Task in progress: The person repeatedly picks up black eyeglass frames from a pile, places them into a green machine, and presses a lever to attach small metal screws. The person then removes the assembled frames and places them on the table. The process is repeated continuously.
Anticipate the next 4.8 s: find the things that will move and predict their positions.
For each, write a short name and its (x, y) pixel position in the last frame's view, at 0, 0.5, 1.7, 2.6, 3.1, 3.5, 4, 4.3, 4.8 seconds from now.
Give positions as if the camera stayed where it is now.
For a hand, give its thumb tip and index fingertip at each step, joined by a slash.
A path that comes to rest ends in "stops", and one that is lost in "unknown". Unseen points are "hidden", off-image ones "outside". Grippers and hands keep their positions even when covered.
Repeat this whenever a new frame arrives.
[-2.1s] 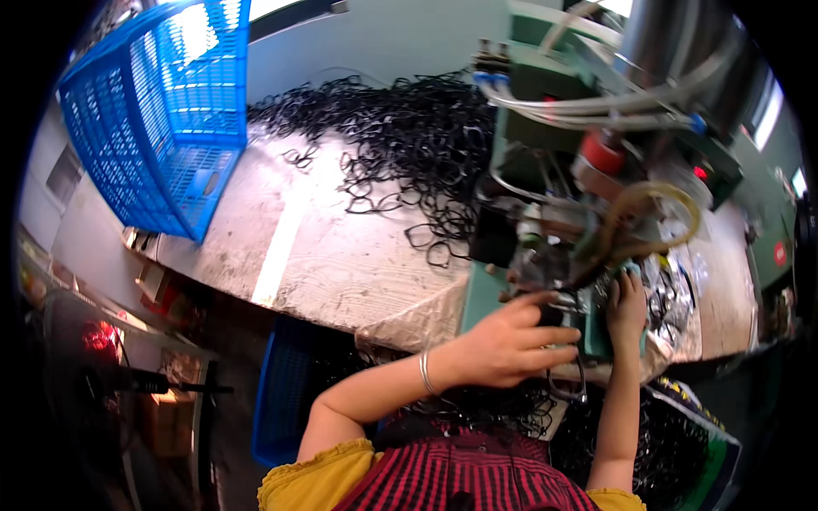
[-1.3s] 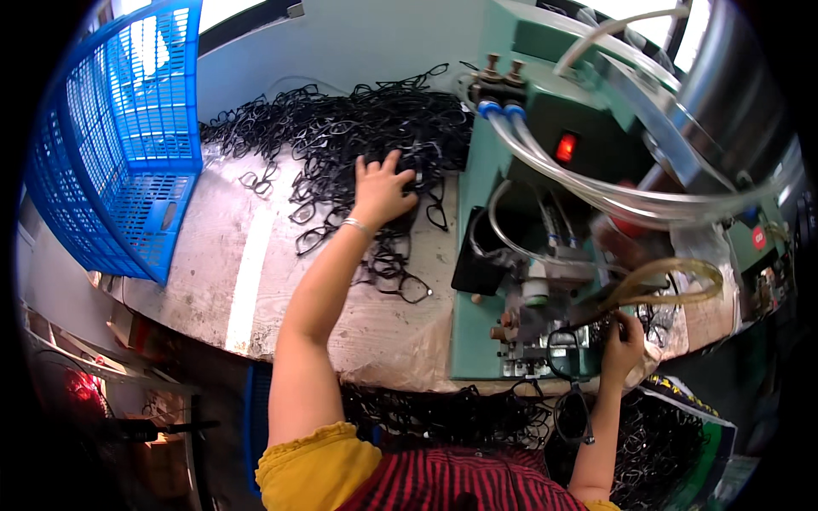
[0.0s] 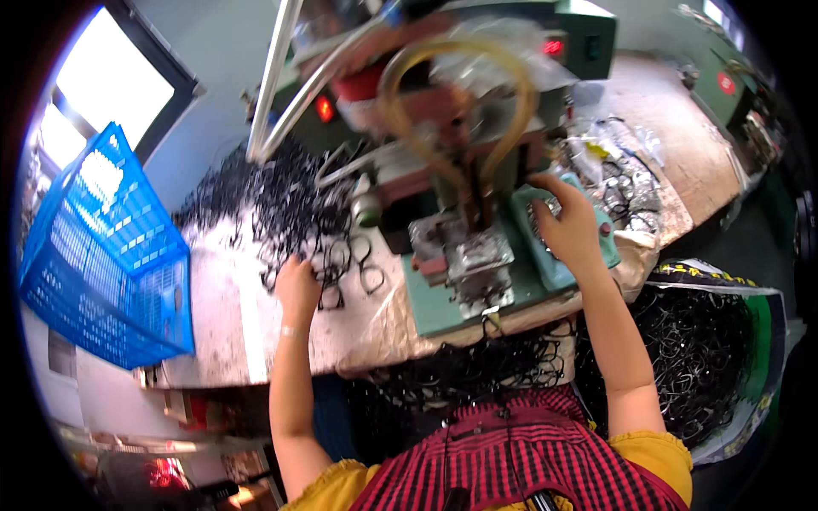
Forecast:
black eyeglass frame: (294, 268) (488, 301) (492, 316) (492, 316) hidden hidden hidden hidden hidden
black eyeglass frame: hidden hidden (327, 266) (305, 249) (491, 305) stops
black eyeglass frame: hidden hidden hidden hidden hidden hidden hidden (303, 264) (356, 281)
left hand: (308, 273)/(309, 268) (503, 282)/(510, 306) (330, 265)/(329, 260) (277, 223)/(321, 212) (496, 282)/(510, 303) (424, 350)/(426, 342) (306, 284)/(303, 271) (316, 278)/(314, 268) (358, 277)/(359, 269)
right hand: (537, 202)/(535, 182) (576, 210)/(578, 208) (596, 260)/(597, 249) (485, 241)/(498, 197) (564, 226)/(569, 220) (560, 227)/(561, 220) (558, 208)/(556, 197) (610, 256)/(612, 248) (496, 238)/(509, 203)

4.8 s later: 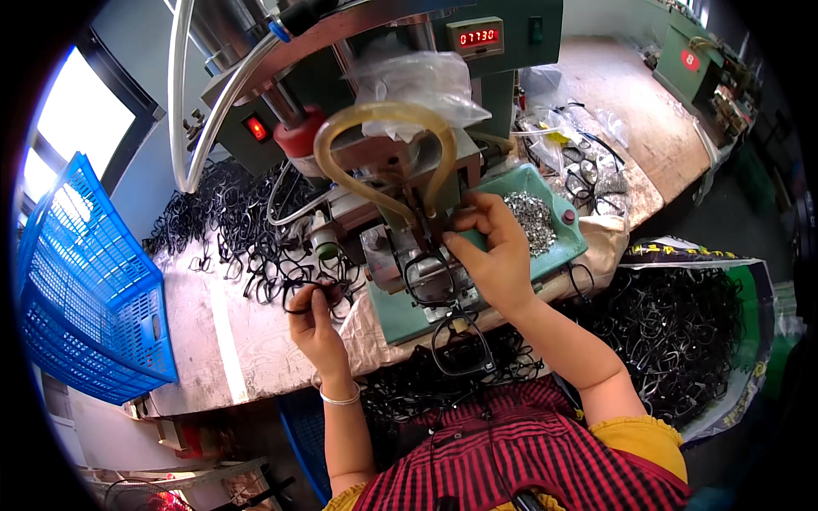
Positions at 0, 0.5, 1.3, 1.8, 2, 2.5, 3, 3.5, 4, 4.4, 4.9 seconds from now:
black eyeglass frame: (314, 299) (430, 324) (449, 314) (449, 314) (449, 314) (449, 314) hidden hidden hidden hidden hidden
black eyeglass frame: hidden hidden hidden (283, 296) (270, 317) (298, 309) (431, 307) (444, 315) (450, 311) stops
black eyeglass frame: hidden hidden hidden hidden hidden hidden hidden hidden hidden (243, 269) (285, 289)
left hand: (316, 294)/(316, 286) (440, 329)/(444, 315) (259, 370)/(252, 361) (283, 312)/(288, 316) (245, 314)/(264, 317) (257, 314)/(291, 297) (471, 364)/(436, 350) (497, 347)/(467, 349) (279, 296)/(280, 284) (252, 272)/(258, 280) (276, 287)/(286, 283)
right hand: (447, 241)/(458, 202) (484, 230)/(481, 209) (559, 214)/(559, 207) (567, 238)/(568, 231) (560, 254)/(562, 243) (447, 239)/(459, 201) (468, 245)/(461, 211) (493, 208)/(497, 200) (508, 213)/(507, 207) (549, 231)/(552, 223) (450, 240)/(459, 197)

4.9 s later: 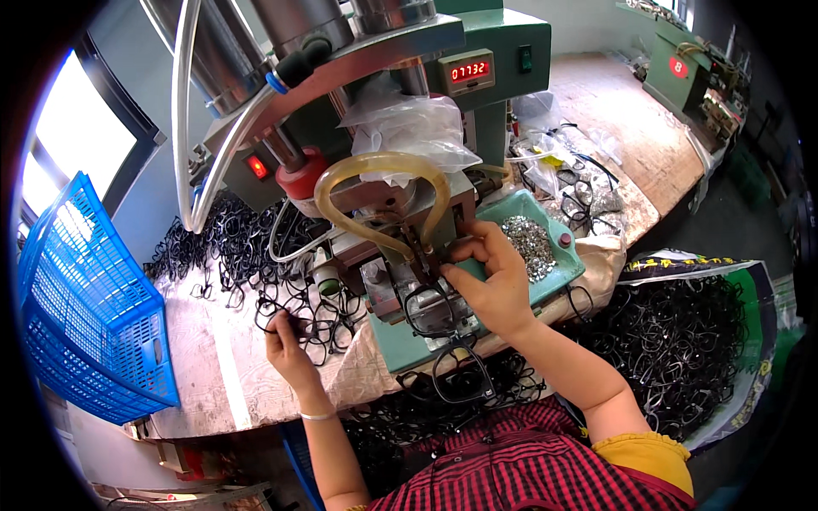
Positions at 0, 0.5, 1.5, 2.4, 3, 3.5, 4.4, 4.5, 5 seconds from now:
black eyeglass frame: (286, 319) (265, 300) (447, 342) (447, 342) hidden hidden hidden hidden hidden
black eyeglass frame: hidden hidden hidden (306, 329) (285, 299) (280, 329) (447, 343) stops
left hand: (278, 317)/(288, 313) (291, 303)/(294, 290) (252, 368)/(243, 360) (304, 316)/(305, 315) (295, 309)/(296, 289) (292, 321)/(290, 301) (456, 350)/(460, 340) (456, 348)/(460, 338) (270, 382)/(260, 373)
right hand: (446, 271)/(454, 228) (431, 286)/(441, 231) (522, 251)/(525, 245) (448, 264)/(451, 237) (420, 280)/(432, 230) (424, 278)/(444, 224) (547, 268)/(553, 242) (533, 277)/(542, 256) (517, 246)/(518, 240)

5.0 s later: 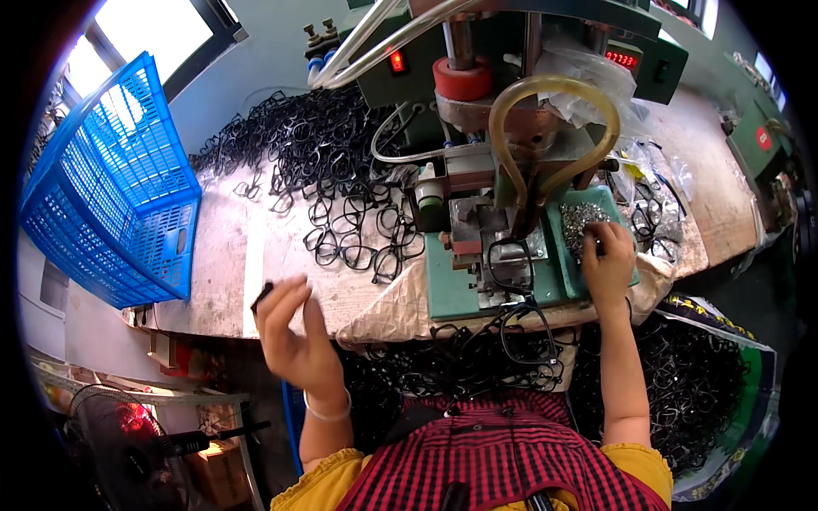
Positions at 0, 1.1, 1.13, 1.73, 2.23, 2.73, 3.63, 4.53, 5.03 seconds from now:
black eyeglass frame: hidden (357, 258) (356, 247) (516, 303) (517, 311) (515, 303) (515, 303) hidden hidden
black eyeglass frame: hidden hidden hidden hidden hidden hidden (355, 239) (507, 306) (516, 303)
left hand: (312, 295)/(305, 282) (352, 242)/(354, 244) (349, 242)/(352, 239) (518, 312)/(533, 299) (514, 332)/(519, 306) (368, 239)/(370, 236) (346, 248)/(351, 235) (516, 316)/(528, 304) (322, 258)/(326, 246)
right hand: (589, 235)/(591, 230) (530, 233)/(536, 217) (527, 232)/(535, 211) (592, 225)/(603, 194) (592, 268)/(598, 264) (596, 245)/(598, 238) (526, 233)/(544, 198) (596, 266)/(600, 259) (596, 253)/(601, 243)

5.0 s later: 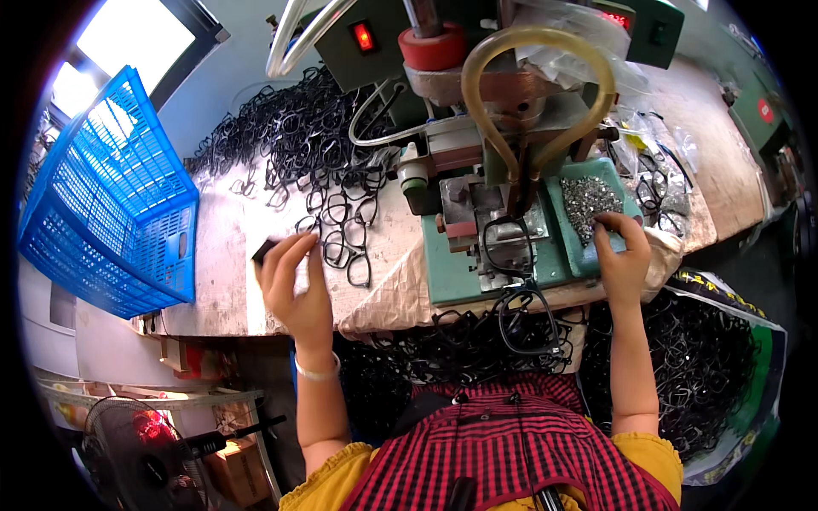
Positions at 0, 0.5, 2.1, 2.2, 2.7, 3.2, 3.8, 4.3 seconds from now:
black eyeglass frame: hidden (320, 229) (516, 291) (517, 286) (517, 286) (517, 286) hidden hidden
black eyeglass frame: hidden hidden hidden hidden (306, 230) (334, 233) (406, 327) (512, 284)
left hand: (315, 253)/(317, 240) (332, 233)/(327, 219) (503, 323)/(513, 302) (436, 334)/(432, 327) (309, 255)/(316, 242) (332, 222)/(344, 226) (381, 275)/(410, 279) (519, 257)/(532, 282)
right hand: (600, 229)/(604, 218) (622, 255)/(626, 245) (585, 214)/(591, 209) (591, 214)/(594, 207) (604, 221)/(606, 211) (551, 210)/(555, 192) (519, 227)/(535, 178) (608, 231)/(613, 217)

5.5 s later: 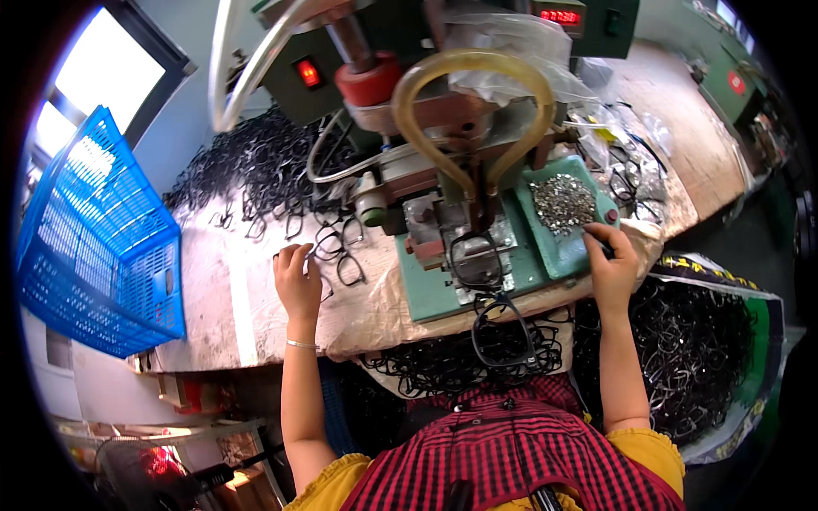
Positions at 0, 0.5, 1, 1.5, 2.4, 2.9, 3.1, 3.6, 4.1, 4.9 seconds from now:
black eyeglass frame: (314, 277) (319, 244) (487, 306) (487, 306) (483, 300) (483, 300) hidden hidden hidden hidden
black eyeglass frame: hidden hidden (331, 252) (331, 252) (319, 263) (348, 269) (290, 309) (478, 300) stops
left hand: (310, 261)/(310, 245) (322, 243)/(325, 232) (481, 310)/(500, 295) (485, 310)/(504, 296) (313, 266)/(308, 258) (342, 255)/(356, 257) (283, 290)/(314, 286) (494, 274)/(511, 289) (469, 322)/(501, 343) (316, 294)/(303, 292)
right hand: (587, 238)/(588, 228) (497, 219)/(512, 183) (522, 215)/(528, 168) (561, 215)/(567, 207) (604, 237)/(605, 228) (495, 222)/(514, 174) (481, 224)/(503, 167) (595, 193)/(609, 163) (567, 233)/(573, 228) (603, 252)/(606, 242)

